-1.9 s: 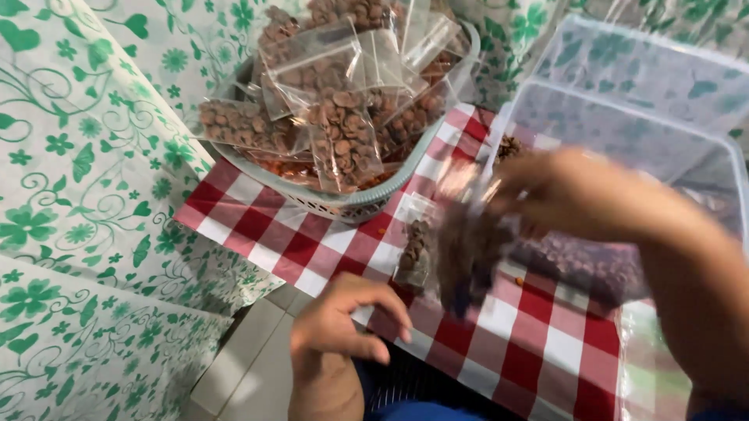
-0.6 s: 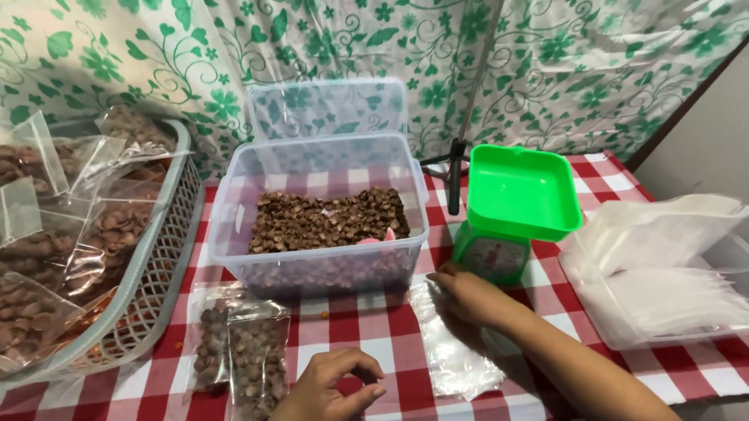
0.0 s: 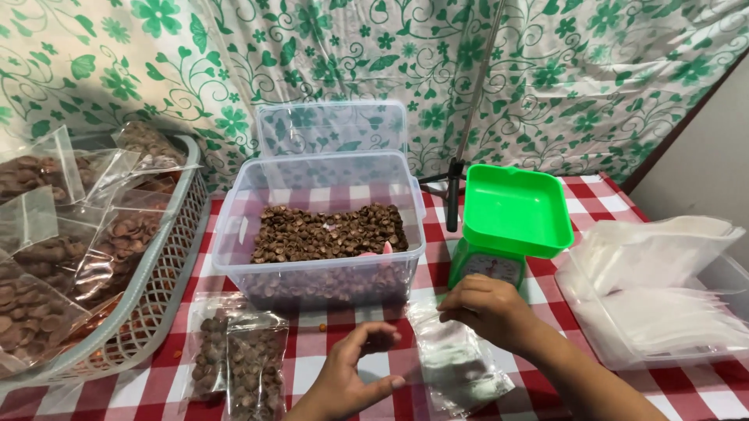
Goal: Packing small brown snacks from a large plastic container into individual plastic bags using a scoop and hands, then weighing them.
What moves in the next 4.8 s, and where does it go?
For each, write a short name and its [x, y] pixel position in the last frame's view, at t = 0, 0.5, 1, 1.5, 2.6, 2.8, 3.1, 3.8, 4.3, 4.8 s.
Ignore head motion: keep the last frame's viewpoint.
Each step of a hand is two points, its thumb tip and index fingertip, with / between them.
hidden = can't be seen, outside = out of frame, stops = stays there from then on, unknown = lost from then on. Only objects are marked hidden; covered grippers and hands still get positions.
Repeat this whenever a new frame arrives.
clear plastic zip bag: [451, 351] [372, 358] [378, 336] [346, 301] [372, 282] [386, 262] [387, 252] [384, 251] [380, 253] [376, 262]
left hand: [403, 380]/[395, 335] [391, 411]/[395, 309] [406, 367]/[371, 302] [404, 308]/[410, 288] [366, 304]/[342, 271] [358, 309]/[293, 244] [334, 287]/[309, 233] [324, 277]/[312, 239] [320, 272]/[310, 238] [315, 264]/[305, 251]
right hand: [439, 317]/[441, 313] [391, 364]/[383, 365] [422, 348]/[392, 354] [395, 339]/[391, 331] [421, 317]/[407, 272] [435, 302]/[425, 257] [434, 294]/[424, 249] [427, 291]/[417, 249] [425, 292]/[415, 251] [421, 298]/[412, 260]

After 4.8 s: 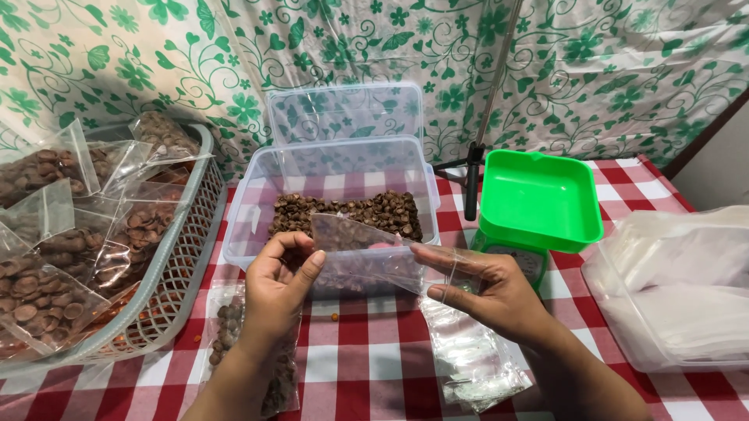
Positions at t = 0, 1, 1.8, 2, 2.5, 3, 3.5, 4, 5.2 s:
clear plastic zip bag: [384, 255] [385, 268] [384, 269] [384, 272] [383, 271] [383, 278] stops
left hand: [322, 256]/[312, 242] [320, 268]/[317, 276] [311, 261]/[318, 263] [311, 269]/[313, 274] [304, 263]/[311, 262] [312, 270]/[311, 274] [323, 276]/[329, 287] [319, 268]/[324, 275] [323, 271]/[310, 258]
right hand: [430, 293]/[421, 253] [445, 297]/[428, 253] [441, 301]/[424, 260] [444, 307]/[425, 262] [442, 304]/[425, 262] [442, 310]/[422, 270] [438, 323]/[418, 285] [442, 321]/[423, 279] [441, 315]/[422, 278]

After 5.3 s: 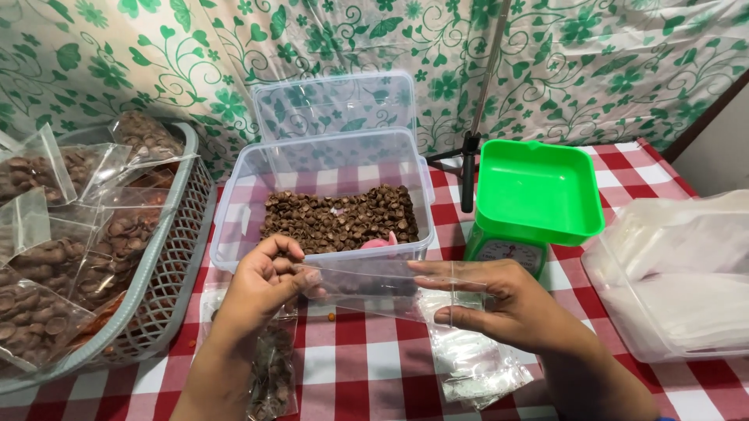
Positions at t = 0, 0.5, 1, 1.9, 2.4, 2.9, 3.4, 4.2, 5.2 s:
left hand: [315, 276]/[300, 259] [311, 280]/[301, 266] [309, 274]/[300, 269] [308, 282]/[308, 274] [308, 284]/[302, 276] stops

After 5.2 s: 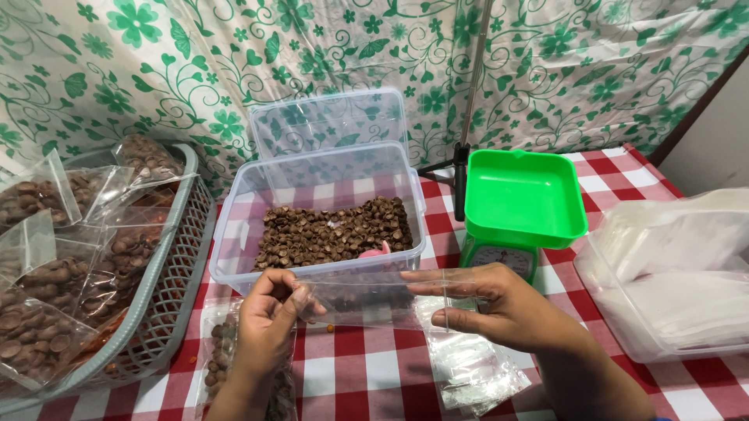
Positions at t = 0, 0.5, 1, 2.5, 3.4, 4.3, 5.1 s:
clear plastic zip bag: [372, 298] [372, 296] [373, 296] [374, 298] [372, 298] [374, 300] [370, 317]
left hand: [303, 292]/[299, 289] [287, 294]/[303, 294] [295, 300]/[305, 299] [296, 300]/[306, 300] [296, 298]/[306, 298] [367, 350]/[315, 313] [425, 321]/[413, 278]
right hand: [435, 321]/[408, 288] [435, 320]/[409, 285] [435, 321]/[408, 286] [435, 321]/[408, 288] [434, 319]/[407, 286] [433, 321]/[407, 287] [412, 326]/[415, 331]

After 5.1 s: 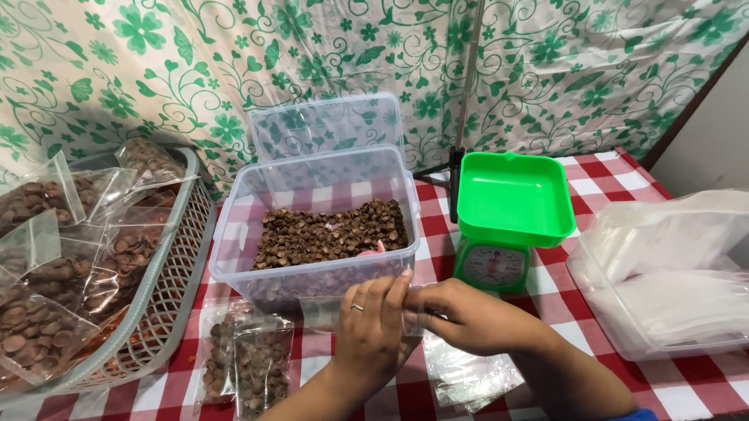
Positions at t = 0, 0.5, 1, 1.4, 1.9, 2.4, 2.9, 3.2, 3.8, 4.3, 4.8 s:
clear plastic zip bag: [363, 312] [370, 333] [165, 382] [142, 373] [130, 352] [147, 340] [150, 325] [152, 309] [160, 299] [233, 172] [278, 223]
pink plastic scoop: [371, 250] [371, 250] [371, 250] [353, 255] [348, 251] [350, 225] [319, 242] [317, 238] [304, 232] [337, 196] [362, 157]
left hand: [416, 317]/[405, 275] [391, 358]/[372, 293] outside/[120, 319] [171, 401]/[111, 303] [164, 369]/[103, 286] [173, 362]/[119, 281] [174, 340]/[128, 274] [166, 321]/[130, 260] [172, 312]/[130, 240] [247, 146]/[208, 100] [313, 209]/[296, 171]
right hand: [404, 321]/[407, 327] [443, 339]/[417, 319] [386, 236]/[374, 205] [351, 247]/[357, 247] [346, 255]/[350, 232] [349, 235]/[351, 205] [321, 248]/[332, 252] [320, 246]/[332, 252] [319, 212]/[326, 218] [363, 175]/[376, 185] [393, 136]/[402, 149]

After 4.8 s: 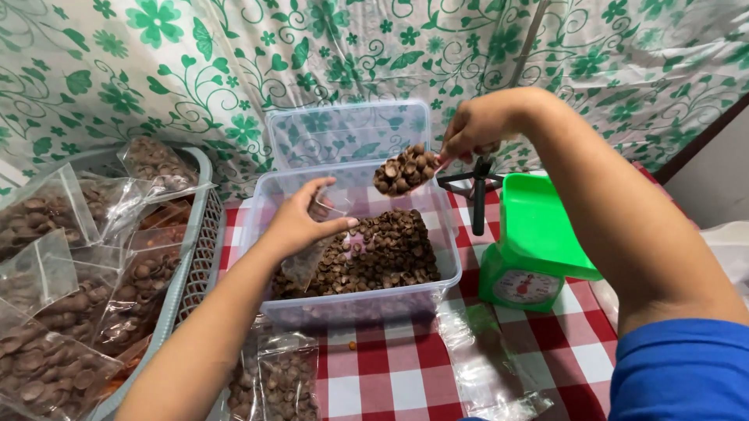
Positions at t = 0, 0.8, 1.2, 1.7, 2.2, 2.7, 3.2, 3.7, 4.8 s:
clear plastic zip bag: [314, 240] [349, 231] [351, 233] [352, 226] [336, 201] [327, 195] [327, 197] [327, 202] [343, 213]
pink plastic scoop: [406, 173] [388, 176] [388, 161] [378, 174] [399, 193] [382, 247] [376, 261] [391, 211] [354, 158]
left hand: [354, 227]/[331, 182] [393, 216]/[371, 178] [393, 212]/[371, 181] [387, 208]/[365, 173] [352, 172]/[332, 144] [338, 158]/[320, 132] [334, 156]/[318, 132] [338, 162]/[316, 137] [375, 198]/[359, 165]
right hand: [446, 155]/[453, 168] [418, 152]/[432, 153] [402, 119]/[405, 120] [387, 135]/[383, 133] [418, 174]/[417, 178] [383, 240]/[385, 239] [392, 246]/[383, 248] [426, 186]/[423, 187] [362, 125]/[372, 116]

